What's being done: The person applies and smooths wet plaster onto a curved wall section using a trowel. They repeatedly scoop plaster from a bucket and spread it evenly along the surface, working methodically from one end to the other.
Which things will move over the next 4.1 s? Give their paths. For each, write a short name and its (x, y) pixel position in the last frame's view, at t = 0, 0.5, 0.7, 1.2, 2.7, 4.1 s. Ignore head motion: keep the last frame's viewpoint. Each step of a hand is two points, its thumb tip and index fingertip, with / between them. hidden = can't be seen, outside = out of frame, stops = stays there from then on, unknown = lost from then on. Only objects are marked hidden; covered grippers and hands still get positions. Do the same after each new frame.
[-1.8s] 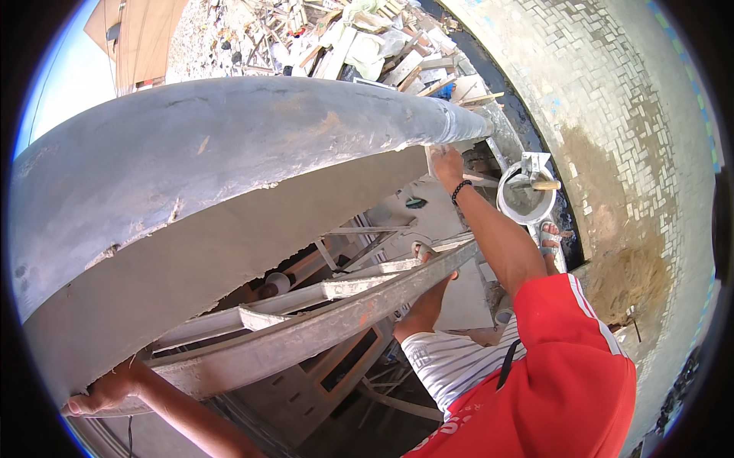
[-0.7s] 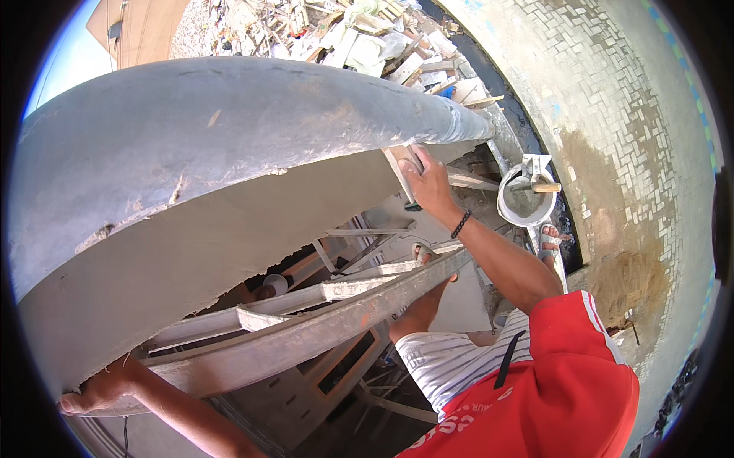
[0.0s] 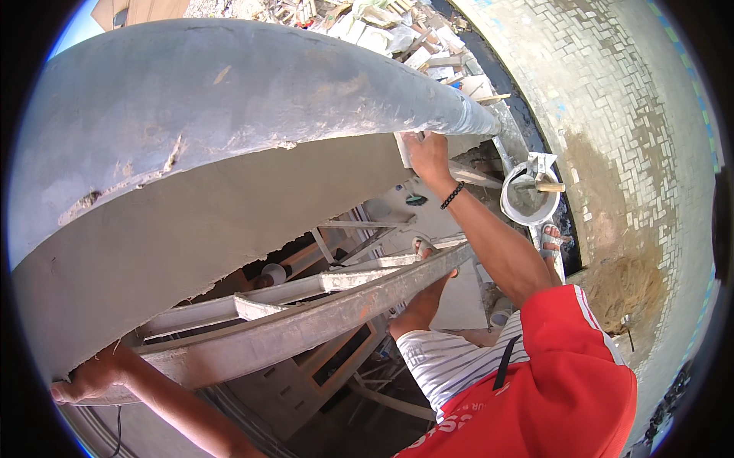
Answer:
wooden plastering float: (404, 147) (377, 160) (419, 149) (381, 179) (406, 157) (443, 154)
right hand: (407, 139)/(418, 134) (390, 161)/(396, 135) (413, 153)/(420, 139) (390, 173)/(394, 147) (410, 142)/(416, 135) (439, 147)/(445, 142)

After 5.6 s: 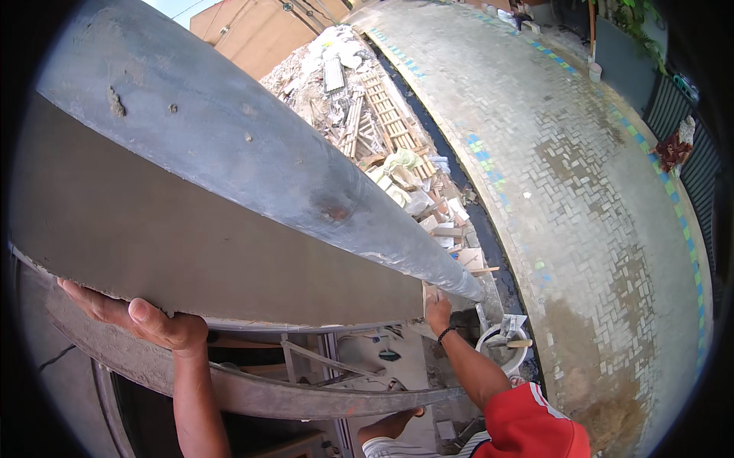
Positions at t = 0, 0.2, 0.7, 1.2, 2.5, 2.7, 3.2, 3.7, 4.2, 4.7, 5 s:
wooden plastering float: (427, 297) (405, 306) (428, 308) (432, 311) (373, 302) (396, 324) (368, 291) (405, 310) (387, 309) (402, 286) (405, 308)
left hand: (133, 306)/(66, 277) (128, 317)/(66, 295) (102, 282)/(87, 284) (92, 283)/(70, 282) (134, 293)/(71, 251) (135, 295)/(67, 252) (137, 303)/(74, 248) (135, 294)/(63, 257) (132, 307)/(76, 252) (124, 300)/(76, 254) (117, 303)/(86, 258)
right hand: (422, 296)/(430, 291) (408, 302)/(414, 292) (428, 303)/(435, 303) (429, 305)/(435, 300) (386, 310)/(394, 293) (393, 321)/(401, 306) (378, 303)/(388, 284) (400, 308)/(410, 296) (391, 306)/(399, 291) (404, 282)/(413, 274) (410, 307)/(418, 298)

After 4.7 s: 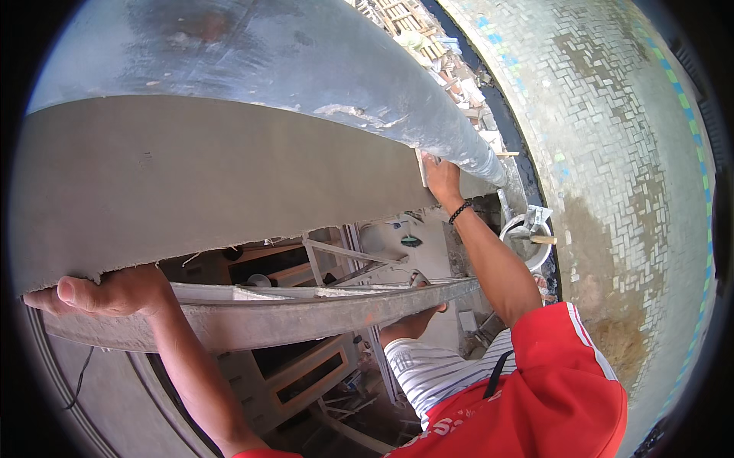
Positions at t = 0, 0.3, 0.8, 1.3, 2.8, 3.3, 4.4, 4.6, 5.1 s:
wooden plastering float: (422, 165) (427, 191) (450, 184) (443, 193) (401, 177) (428, 181) (442, 181) (431, 193) (427, 180)
left hand: (70, 278)/(37, 251) (68, 284)/(46, 247) (55, 284)/(61, 263) (54, 286)/(58, 260) unknown
right hand: (424, 160)/(434, 151) (432, 189)/(441, 179) (448, 183)/(457, 177) (441, 190)/(449, 182) (403, 183)/(413, 161) (424, 182)/(433, 170) (440, 177)/(449, 171) (435, 185)/(443, 177) (430, 170)/(436, 166)

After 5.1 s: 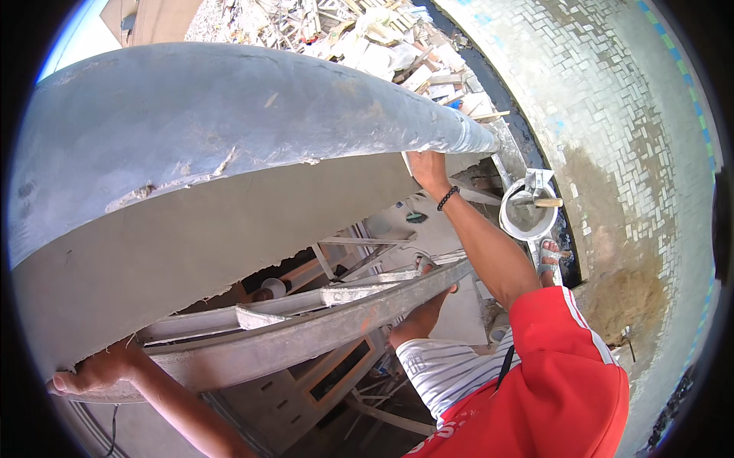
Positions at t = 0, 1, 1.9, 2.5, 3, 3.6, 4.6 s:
wooden plastering float: (407, 163) (437, 164) (449, 175) (285, 219) (290, 195) (354, 154) (380, 168)
right hand: (408, 152)/(415, 146) (431, 166)/(442, 156) (449, 171)/(455, 168) (317, 216)/(307, 177) (316, 211)/(316, 170) (354, 162)/(366, 133) (383, 172)/(389, 148)

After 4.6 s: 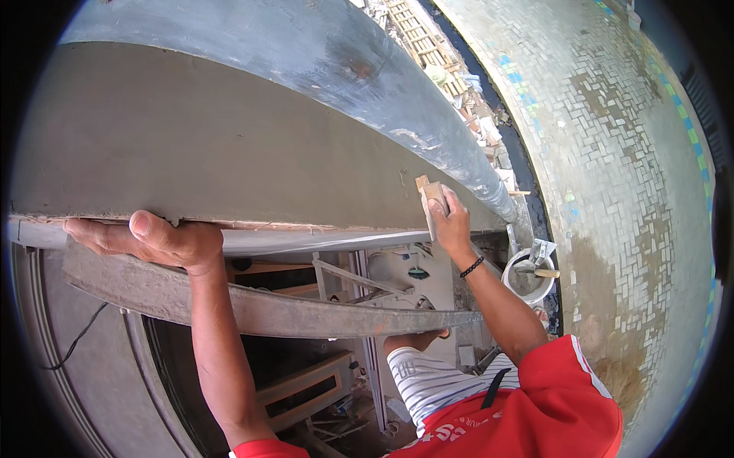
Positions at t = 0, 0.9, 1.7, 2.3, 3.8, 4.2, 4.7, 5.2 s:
wooden plastering float: (431, 200) (454, 225) (457, 219) (463, 200) (315, 161) (345, 204) (317, 189) (277, 115)
left hand: (143, 214)/(77, 192) (145, 208)/(74, 183) (155, 203)/(73, 200) (176, 179)/(87, 188) unknown
right hand: (433, 203)/(441, 188) (452, 224)/(461, 217) (452, 217)/(457, 208) (456, 201)/(456, 195) (324, 171)/(333, 137) (349, 209)/(355, 176) (320, 188)/(327, 153) (288, 126)/(304, 92)

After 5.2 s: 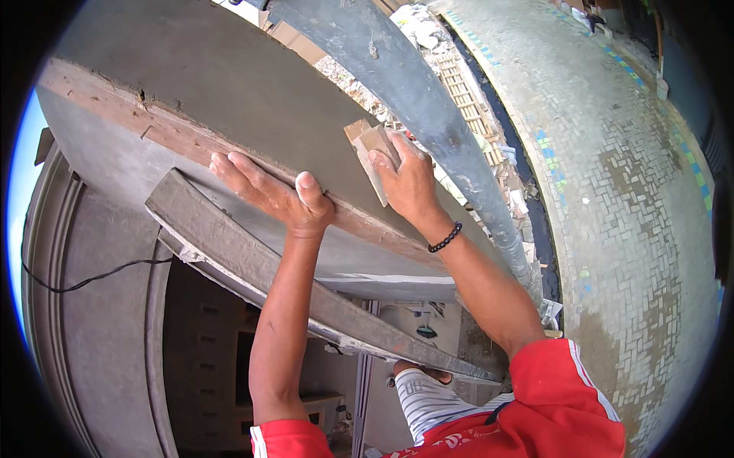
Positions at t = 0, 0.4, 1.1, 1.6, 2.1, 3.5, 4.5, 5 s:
wooden plastering float: (373, 152) (386, 148) (367, 125) (368, 141) (311, 116) (376, 134) (415, 174) (410, 220)
left hand: (310, 175)/(231, 152) (312, 174)/(233, 152) (302, 180)/(236, 151) (298, 182)/(234, 155) (298, 179)/(236, 153) (297, 175)/(241, 149) (296, 174)/(232, 151) (287, 178)/(222, 153)
right hand: (381, 162)/(393, 141) (387, 154)/(400, 136) (369, 135)/(381, 118) (362, 140)/(370, 120) (326, 115)/(340, 90) (377, 131)/(393, 115) (417, 172)/(434, 157) (417, 226)/(430, 205)

